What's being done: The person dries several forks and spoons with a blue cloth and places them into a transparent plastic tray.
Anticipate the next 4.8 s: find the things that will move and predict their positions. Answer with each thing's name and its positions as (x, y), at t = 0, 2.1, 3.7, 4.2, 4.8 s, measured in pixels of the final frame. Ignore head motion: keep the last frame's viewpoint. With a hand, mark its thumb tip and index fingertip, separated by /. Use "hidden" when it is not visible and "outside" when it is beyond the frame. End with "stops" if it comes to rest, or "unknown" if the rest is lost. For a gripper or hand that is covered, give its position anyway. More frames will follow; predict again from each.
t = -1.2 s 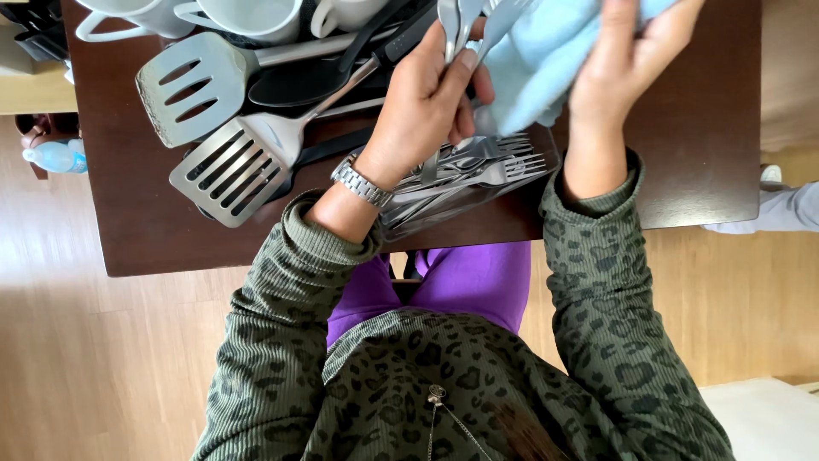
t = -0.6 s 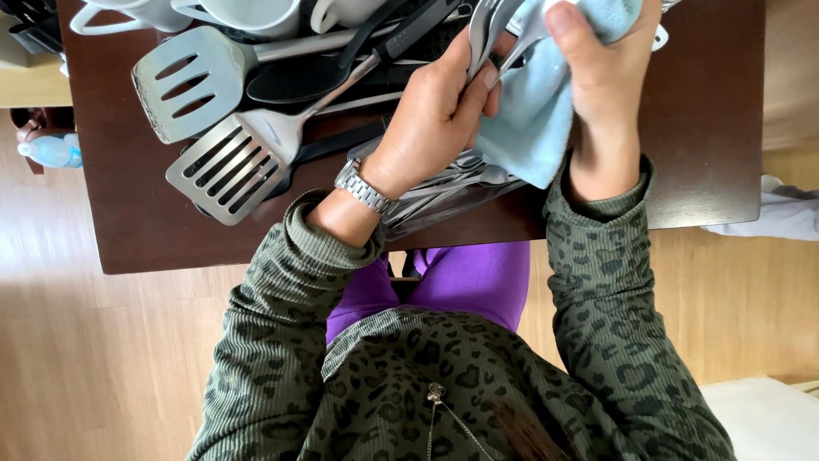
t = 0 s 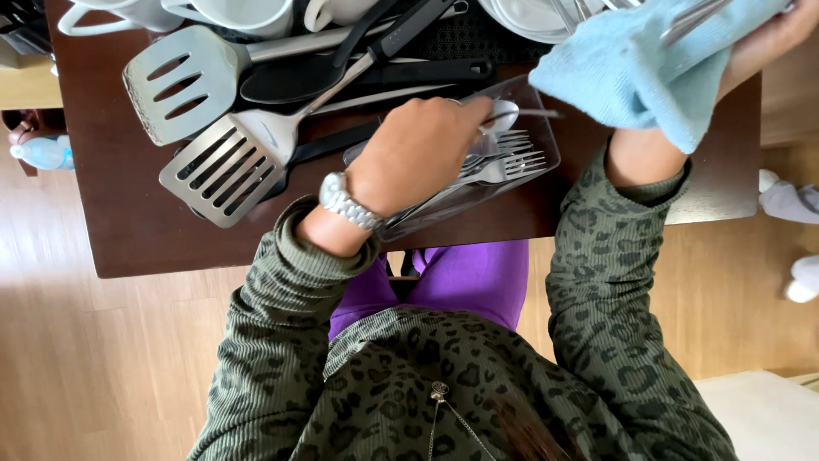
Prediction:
light blue cloth: (646, 70) (523, 68) hidden (549, 60) (567, 57)
bunch of metal forks: (694, 19) (481, 33) (514, 56) (508, 45) (465, 33)
left hand: (463, 128)/(473, 126) (474, 63)/(495, 24) (492, 87)/(492, 72) (490, 72)/(506, 46) (489, 48)/(500, 25)
right hand: outside (551, 21)/(544, 5) unknown

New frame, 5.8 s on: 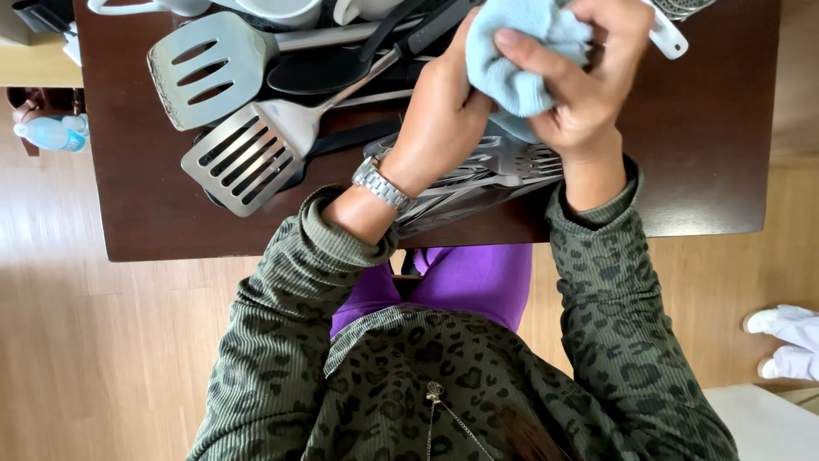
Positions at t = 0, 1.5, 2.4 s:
light blue cloth: (518, 58) (507, 89) (543, 90)
bunch of metal forks: hidden (449, 44) (477, 73)
left hand: (490, 73)/(502, 10) (435, 12)/outside (498, 53)/(498, 57)
right hand: (525, 41)/(536, 25) (483, 94)/(495, 55) (521, 82)/(529, 49)

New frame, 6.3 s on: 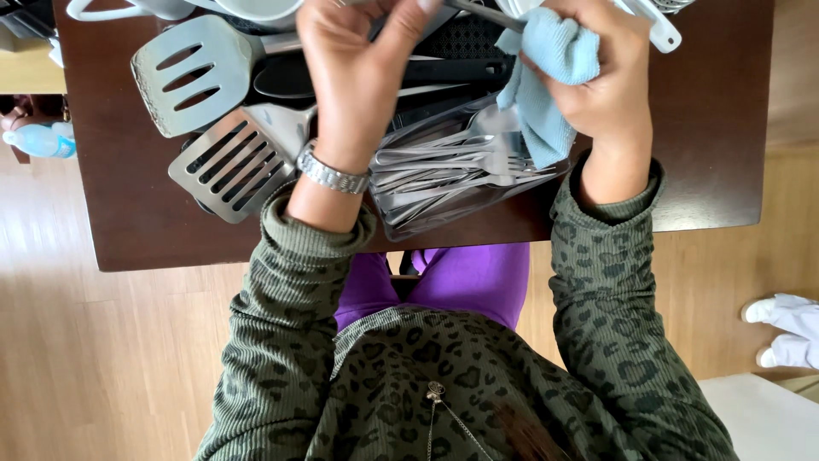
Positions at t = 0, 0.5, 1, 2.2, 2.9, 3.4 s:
light blue cloth: (548, 74) (536, 79) (475, 95) (509, 90) (491, 98) (552, 46)
bunch of metal forks: (480, 13) (469, 24) (254, 1) hidden hidden hidden
left hand: outside (464, 14)/outside outside unknown
right hand: (525, 40)/(533, 23) (526, 62)/(522, 39) (463, 155)/(453, 50) (594, 30)/(607, 12) (486, 64)/(500, 52) (622, 12)/outside

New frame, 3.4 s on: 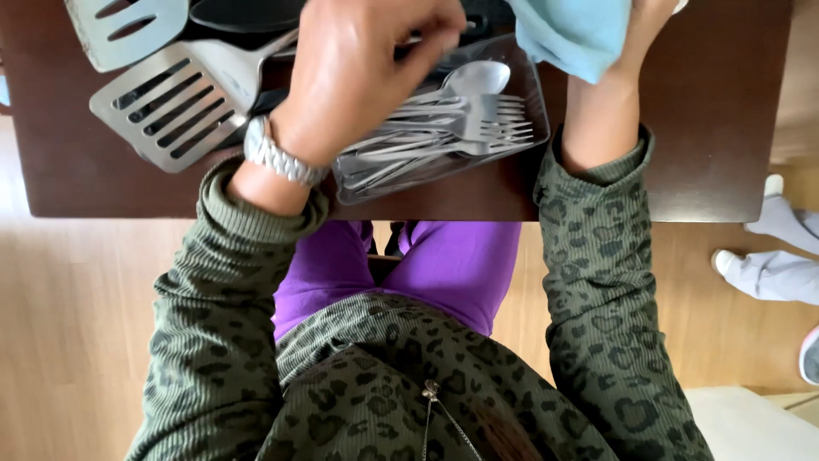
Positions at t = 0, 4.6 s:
left hand: (446, 27)/(446, 35) (469, 41)/(496, 20)

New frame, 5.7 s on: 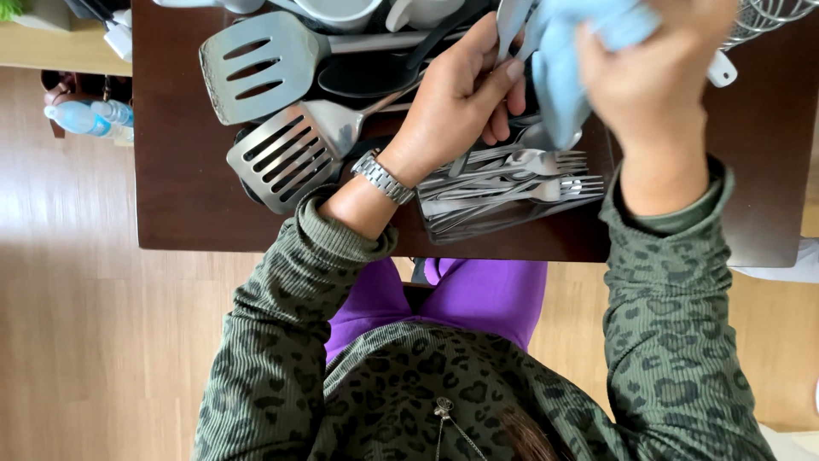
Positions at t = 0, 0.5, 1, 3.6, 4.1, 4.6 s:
light blue cloth: hidden (528, 52) (566, 54) (599, 93) (610, 71) (618, 52)
metal fork: (505, 38) (506, 40) (507, 42) (532, 48) (514, 41) (524, 44)
metal fork: (527, 45) hidden hidden (563, 42) (547, 37) (556, 44)
left hand: (516, 64)/(521, 65) (497, 72)/(525, 23) (517, 71)/(533, 49) (545, 69)/(564, 36) (530, 62)/(542, 46) (535, 69)/(547, 56)

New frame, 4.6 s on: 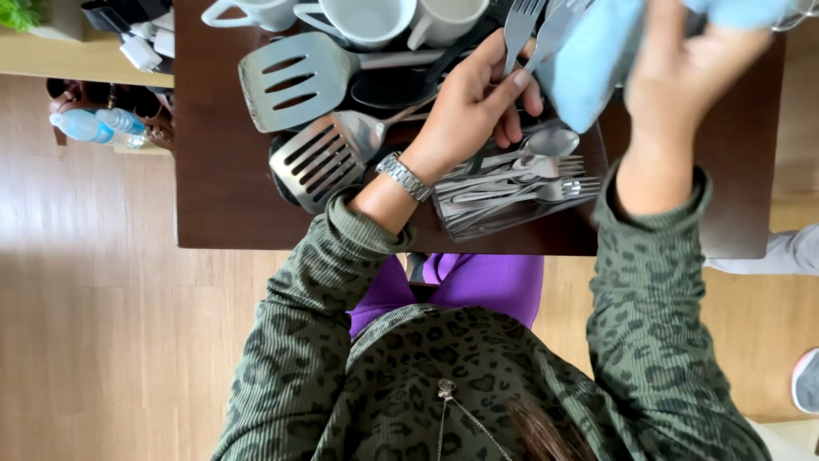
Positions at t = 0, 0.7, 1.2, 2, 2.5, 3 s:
light blue cloth: (601, 54) (583, 112) (542, 125) (514, 190) (561, 113) (561, 113)
metal fork: (514, 49) (513, 55) (476, 63) (417, 77) (468, 100) (434, 111)
metal fork: (544, 49) (533, 51) (499, 56) (427, 79) (476, 97) (538, 87)
left hand: (524, 72)/(536, 60) (532, 80)/(542, 65) (505, 83)/(517, 75) (402, 61)/(429, 71) (476, 109)/(489, 101) (445, 116)/(462, 121)
right hand: outside (594, 128)/(609, 88) (504, 154)/(533, 96) (504, 174)/(504, 148) (505, 146)/(495, 121) (547, 126)/(546, 132)

